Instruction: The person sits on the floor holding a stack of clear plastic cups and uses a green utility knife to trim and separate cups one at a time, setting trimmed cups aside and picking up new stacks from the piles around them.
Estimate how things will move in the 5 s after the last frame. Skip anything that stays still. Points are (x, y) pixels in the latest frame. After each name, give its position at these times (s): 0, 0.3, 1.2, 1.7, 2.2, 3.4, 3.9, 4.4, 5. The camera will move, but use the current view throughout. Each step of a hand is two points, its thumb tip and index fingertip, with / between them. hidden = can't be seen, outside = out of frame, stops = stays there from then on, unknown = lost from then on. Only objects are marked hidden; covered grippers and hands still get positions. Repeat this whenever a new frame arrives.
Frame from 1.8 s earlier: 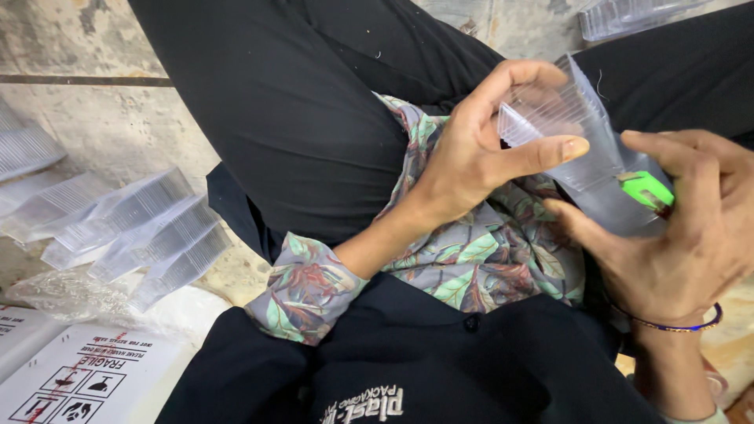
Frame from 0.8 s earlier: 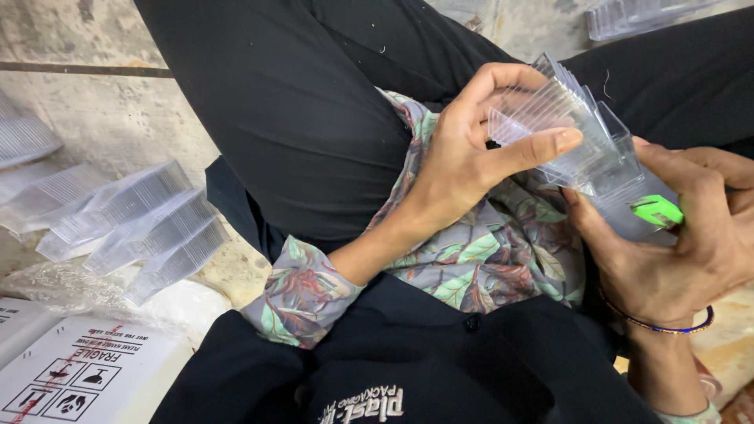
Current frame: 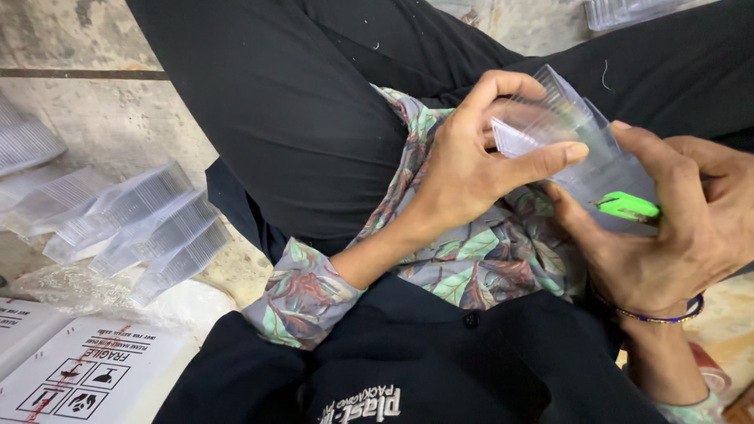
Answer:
stack of clear plastic cups: (577, 147) (567, 140) (485, 82) (525, 83) (579, 164) (561, 167) (596, 151) (610, 169) (620, 174)
green utility knife: (629, 207) (633, 209) (580, 216) (607, 229) (612, 229) hidden outside outside outside
left hand: (570, 158)/(542, 104) (552, 151)/(530, 97) (488, 97)/(461, 57) (535, 101)/(507, 47) (588, 186)/(554, 121) (519, 165)/(527, 126) (541, 161)/(541, 99) (512, 194)/(520, 77) (504, 198)/(505, 124)
right hand: (567, 194)/(631, 155) (575, 200)/(630, 165) (543, 201)/(570, 160) (545, 209)/(577, 160) (562, 196)/(643, 151) unknown

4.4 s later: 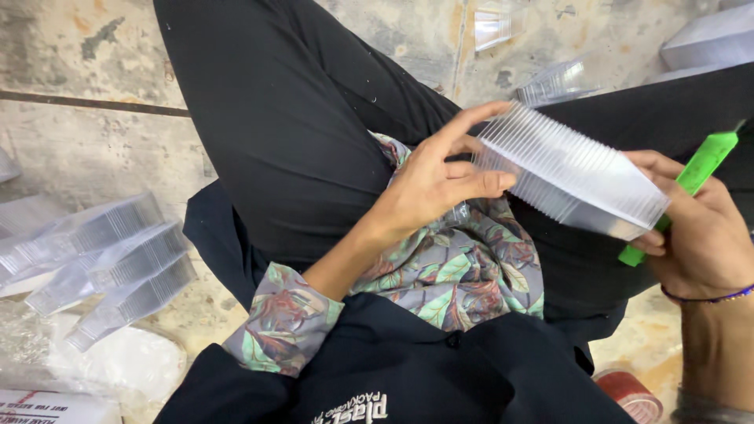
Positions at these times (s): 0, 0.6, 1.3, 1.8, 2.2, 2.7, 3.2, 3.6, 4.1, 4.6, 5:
stack of clear plastic cups: (571, 174) (582, 172) (553, 179) (458, 178) (443, 185) (451, 211) (456, 225) (463, 234) (496, 230) (500, 247) (488, 233)
green utility knife: (683, 191) (676, 209) (659, 164) (561, 174) (538, 187) (549, 207) (577, 218) (587, 233) (631, 249) (609, 268) (643, 227)
left hand: (509, 182)/(504, 104) (505, 182)/(493, 140) (495, 181)/(508, 187) (436, 212)/(462, 175) (427, 233)/(444, 181) (437, 262)/(443, 190) (435, 259)/(444, 207) (435, 276)/(458, 210) (476, 274)/(476, 205) (485, 285)/(482, 223) (456, 265)/(490, 221)
right hand: (657, 169)/(614, 170) (715, 161)/(619, 154) (626, 174)/(622, 165) (523, 156)/(507, 153) (497, 175)/(487, 165) (489, 215)/(499, 170) (528, 206)/(540, 176) (565, 175)/(573, 152) (575, 241)/(580, 192) (658, 222)/(629, 187) (604, 204)/(607, 187)

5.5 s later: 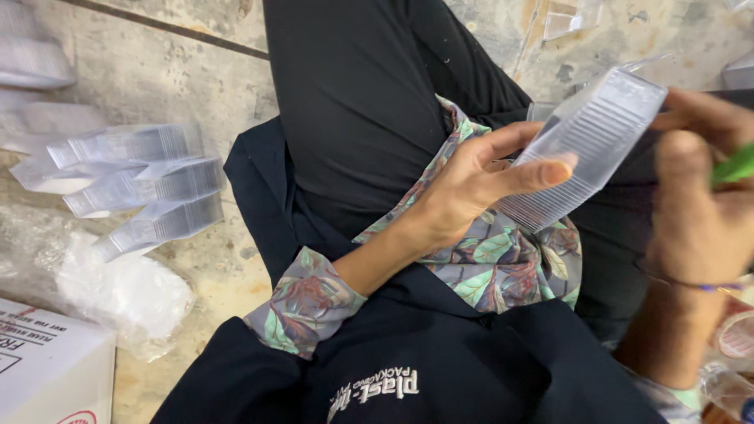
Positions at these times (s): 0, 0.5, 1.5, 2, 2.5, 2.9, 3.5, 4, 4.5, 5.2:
stack of clear plastic cups: (580, 147) (575, 168) (583, 171) (576, 181) (567, 176) (585, 174) (586, 174) (573, 175) (510, 126) (479, 100)
green utility knife: (733, 167) (660, 214) (729, 194) (663, 226) (714, 219) (727, 200) (710, 207) (714, 215) (722, 218) (577, 197)
clear plastic cup: hidden hidden hidden hidden hidden hidden hidden (716, 136) (695, 160) (543, 216)
left hand: (551, 175)/(567, 147) (559, 189)/(568, 154) (556, 194)/(571, 160) (559, 202)/(570, 161) (547, 194)/(563, 159) (565, 206)/(566, 163) (559, 205)/(564, 155) (538, 199)/(557, 152) (475, 146)/(508, 119) (445, 120)/(481, 91)
right hand: (660, 139)/(667, 110) (701, 147)/(683, 129) (661, 175)/(676, 138) (714, 170)/(689, 152) outside/(745, 192) (671, 176)/(682, 158) (648, 172)/(674, 143) outside/(731, 152) outside/(708, 177) (546, 206)/(560, 181)

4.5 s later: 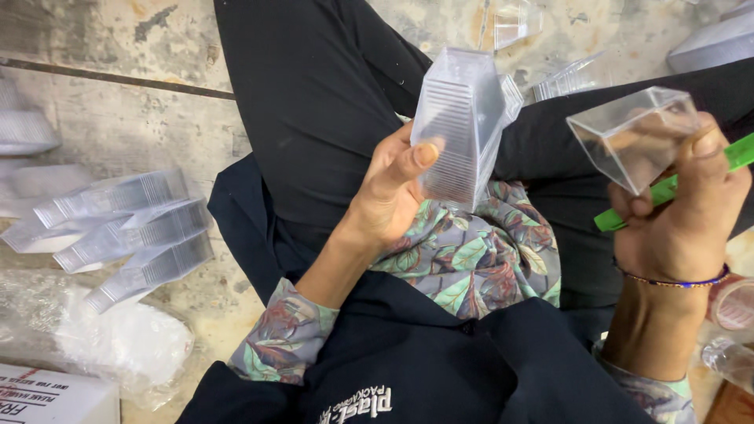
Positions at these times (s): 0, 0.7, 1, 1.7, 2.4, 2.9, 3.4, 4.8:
stack of clear plastic cups: (459, 127) (427, 107) (433, 103) (440, 94) (493, 125) (469, 99) (429, 82) (506, 129)
green utility knife: (672, 188) (545, 186) (618, 58) (523, 84) (573, 113) (568, 82) outside (641, 94)
clear plastic cup: (517, 24) (517, 24) (517, 24) (517, 24) (517, 24) (517, 24) (504, 14) hidden
clear plastic cup: (634, 137) (513, 209) (503, 203) (503, 203) (503, 203) (503, 203) (503, 203) hidden
left hand: (427, 149)/(460, 121) (395, 129)/(432, 98) (400, 125)/(432, 98) (401, 116)/(438, 90) (462, 157)/(471, 110) (426, 110)/(447, 85) (379, 95)/(411, 68) (481, 150)/(476, 106)
right hand: (705, 144)/(654, 151) (516, 199)/(526, 174) (573, 86)/(581, 60) (490, 96)/(482, 64) (518, 149)/(532, 119) (525, 96)/(525, 40) (484, 31)/outside (552, 136)/(572, 74)

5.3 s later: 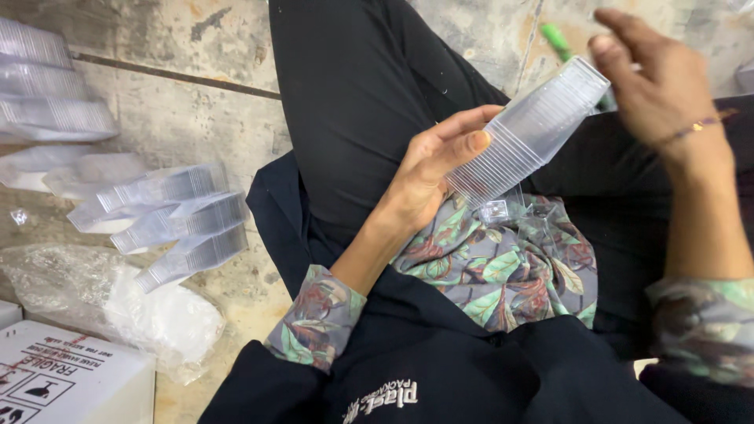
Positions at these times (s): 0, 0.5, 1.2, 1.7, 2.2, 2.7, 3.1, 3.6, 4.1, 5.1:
stack of clear plastic cups: (528, 132) (626, 149) (653, 98) (672, 149) (662, 154) (665, 157) (670, 155) (671, 160) (676, 167) (701, 186)
left hand: (483, 137)/(503, 112) (557, 85)/(564, 79) (626, 100)/(634, 37) (631, 180)/(675, 103) (617, 182)/(663, 106) (621, 179)/(663, 110) (638, 178)/(681, 105) (631, 183)/(680, 119) (626, 194)/(683, 126) (641, 214)/(718, 149)
right hand: (594, 33)/(604, 10) (633, 187)/(652, 51) (634, 161)/(690, 92) (653, 184)/(698, 115) (639, 187)/(683, 116) (644, 193)/(685, 127) (644, 184)/(702, 122) (646, 189)/(698, 138) (645, 191)/(716, 128) (663, 219)/outside

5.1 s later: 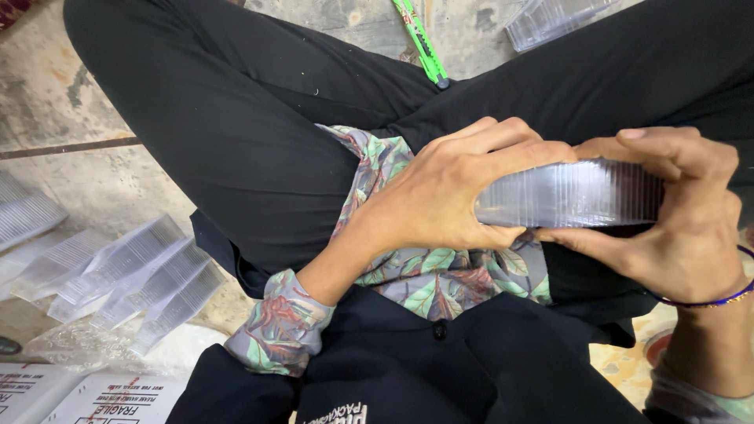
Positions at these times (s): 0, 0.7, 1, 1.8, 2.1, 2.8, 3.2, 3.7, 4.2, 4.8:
stack of clear plastic cups: (568, 194) (563, 207) (563, 204) (573, 208) (572, 214) (571, 216) (570, 217) (574, 218) (575, 217) (579, 227)
left hand: (513, 234)/(570, 155) (498, 244)/(553, 174) (501, 240)/(549, 173) (529, 242)/(569, 169) (523, 248)/(577, 177) (522, 247)/(563, 180) (515, 251)/(587, 174) (513, 249)/(601, 177) (513, 249)/(598, 178) (518, 257)/(599, 184)
right hand: (549, 224)/(641, 128) (561, 234)/(651, 142) (558, 232)/(647, 140) (560, 234)/(613, 155) (557, 240)/(605, 167) (566, 243)/(591, 176) (569, 242)/(596, 174) (562, 242)/(642, 158) (561, 242)/(655, 155) (577, 261)/(677, 155)

